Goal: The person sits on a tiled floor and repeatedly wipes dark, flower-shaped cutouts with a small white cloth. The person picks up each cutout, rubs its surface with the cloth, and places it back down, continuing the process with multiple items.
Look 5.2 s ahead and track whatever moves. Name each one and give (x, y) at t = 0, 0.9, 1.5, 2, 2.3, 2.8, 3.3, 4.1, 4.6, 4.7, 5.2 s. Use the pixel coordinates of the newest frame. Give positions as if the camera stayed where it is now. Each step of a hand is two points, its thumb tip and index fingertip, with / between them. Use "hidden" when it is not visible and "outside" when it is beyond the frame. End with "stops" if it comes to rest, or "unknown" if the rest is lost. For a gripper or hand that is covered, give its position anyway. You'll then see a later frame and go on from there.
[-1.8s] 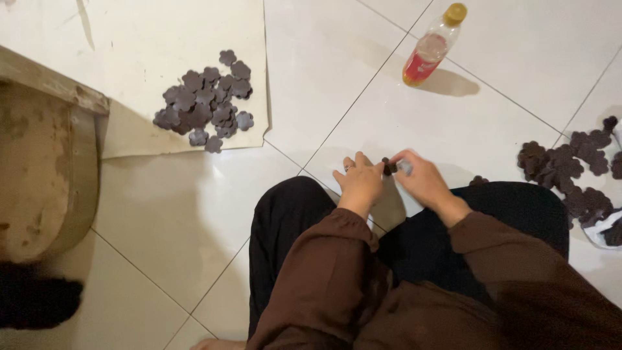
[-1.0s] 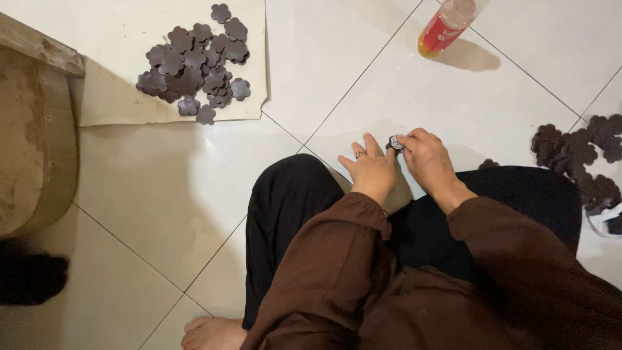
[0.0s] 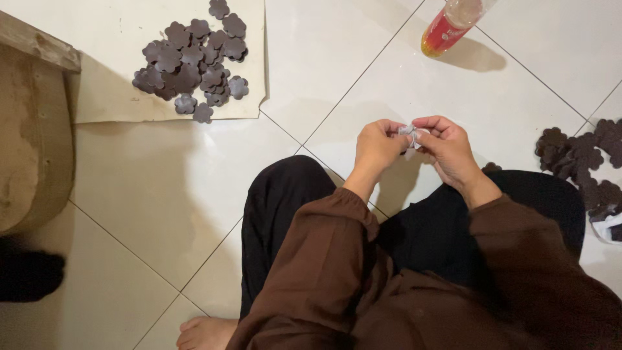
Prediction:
small white cloth: (412, 137) (409, 135) (407, 128) (414, 132) (421, 129) (419, 124) (392, 142) (400, 145) (398, 143) (397, 141) (401, 144)
left hand: (410, 137)/(403, 131) (401, 135)/(398, 130) (401, 129)/(401, 128) (406, 131)/(403, 130) (417, 128)/(409, 130) (411, 126)/(410, 121) (385, 183)/(389, 150) (394, 189)/(392, 146) stops
right hand: (416, 134)/(414, 125) (414, 137)/(414, 130) (412, 139)/(420, 118) (415, 134)/(416, 125) (418, 132)/(424, 130) (421, 133)/(428, 121) (395, 145)/(395, 139) (401, 146)/(403, 143) (401, 143)/(403, 142) (401, 143)/(404, 142) (404, 145)/(408, 146)

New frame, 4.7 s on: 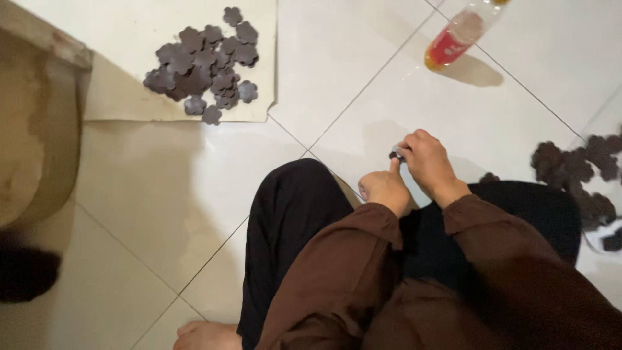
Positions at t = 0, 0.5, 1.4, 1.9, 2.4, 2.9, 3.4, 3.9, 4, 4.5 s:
small white cloth: (398, 151) (401, 154) (400, 155) (391, 147) (391, 146) (401, 152) (402, 157) (402, 156) (401, 151) (409, 169)
right hand: (401, 152)/(404, 152) (404, 154)/(408, 155) (402, 154)/(402, 153) (394, 151)/(394, 150) (396, 148)/(397, 149) (403, 151)/(407, 152) (404, 156)/(408, 155) (402, 154)/(406, 156) (404, 149)/(406, 150) (412, 165)/(408, 160)

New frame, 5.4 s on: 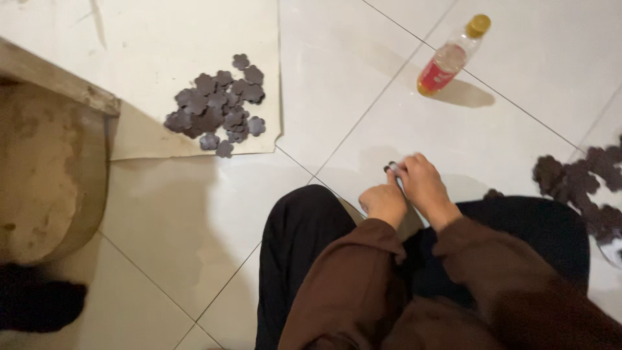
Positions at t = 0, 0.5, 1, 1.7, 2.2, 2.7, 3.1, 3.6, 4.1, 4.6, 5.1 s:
small white cloth: (396, 169) (399, 171) (401, 165) (400, 172) (404, 157) (403, 171) (409, 167) (389, 175) (395, 168) (393, 175) (392, 173)
dark flower-shaped cutout: (390, 167) (393, 168) (393, 168) (393, 168) (393, 168) (391, 171) (386, 177) (386, 177) (386, 176) (397, 172) (397, 178)
left hand: (394, 198)/(386, 164) (396, 206)/(387, 167) (396, 207)/(388, 168) (398, 206)/(388, 167) (396, 205)/(388, 169) (395, 201)/(391, 166) (399, 208)/(388, 173) (398, 220)/(388, 180) (391, 223)/(386, 180) (397, 216)/(398, 178) (398, 217)/(396, 178)
right hand: (398, 172)/(401, 170) (401, 169)/(405, 168) (403, 168)/(405, 167) (403, 169)/(405, 169) (407, 157)/(410, 157) (407, 168)/(408, 166) (411, 168)/(412, 166) (391, 177)/(390, 172) (400, 163)/(400, 160) (399, 174)/(399, 173) (397, 175)/(397, 173)

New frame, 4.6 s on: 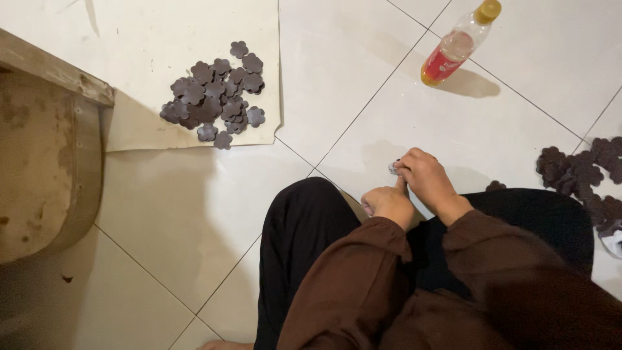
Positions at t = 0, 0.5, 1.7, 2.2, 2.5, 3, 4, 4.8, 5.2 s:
small white cloth: (394, 167) (393, 165) (397, 153) (396, 155) (396, 147) (447, 141) (400, 154) (406, 170) (412, 172)
dark flower-shaped cutout: (398, 164) (398, 170) (401, 166) (398, 165) (397, 162) (417, 153) (392, 156) (397, 156) (397, 155)
left hand: (397, 209)/(399, 170) (398, 209)/(397, 170) (399, 203)/(399, 169) (400, 201)/(397, 165) (398, 199)/(397, 175) (415, 161)/(409, 156) (389, 194)/(386, 157) stops
right hand: (401, 166)/(400, 165) (398, 167)/(398, 165) (400, 153)/(399, 152) (400, 157)/(397, 154) (397, 151)/(395, 148) (455, 135)/(450, 133) (405, 155)/(405, 154) (410, 158)/(411, 158) (413, 158)/(414, 160)

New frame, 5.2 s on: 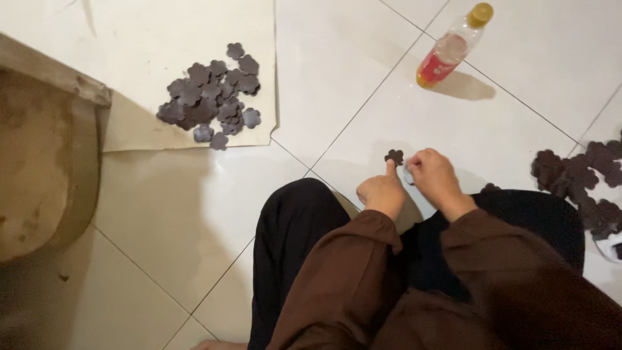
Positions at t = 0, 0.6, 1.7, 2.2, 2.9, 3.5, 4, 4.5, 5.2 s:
small white cloth: (408, 174) (418, 161) (407, 146) (407, 141) (405, 153) (399, 151) (391, 166) (389, 164) (402, 145)
left hand: (389, 194)/(385, 158) (389, 192)/(386, 166) (396, 201)/(387, 169) (395, 200)/(388, 169) (401, 210)/(395, 168) (402, 210)/(393, 171) (403, 211)/(393, 172) (403, 209)/(394, 172) (403, 205)/(394, 170)
right hand: (410, 160)/(411, 162) (423, 161)/(425, 158) (407, 155)/(407, 158) (405, 149)/(406, 147) (403, 156)/(405, 154) (400, 153)/(400, 152) (394, 161)/(395, 161) (393, 162)/(396, 159) (415, 141)/(417, 140)

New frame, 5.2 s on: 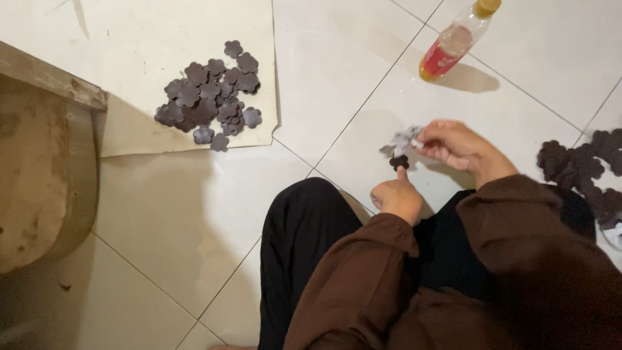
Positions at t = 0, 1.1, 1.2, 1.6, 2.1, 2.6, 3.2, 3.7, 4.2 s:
small white cloth: (404, 140) (393, 159) (392, 160) (397, 156) (404, 152) (400, 154) (402, 156) (398, 157) hidden
right hand: (417, 136)/(419, 134) (408, 151)/(402, 145) (406, 151)/(400, 146) (385, 167)/(395, 167) (404, 150)/(403, 146) (406, 164)/(401, 154) (404, 151)/(396, 146) (403, 155)/(402, 153) (395, 153)/(392, 151)

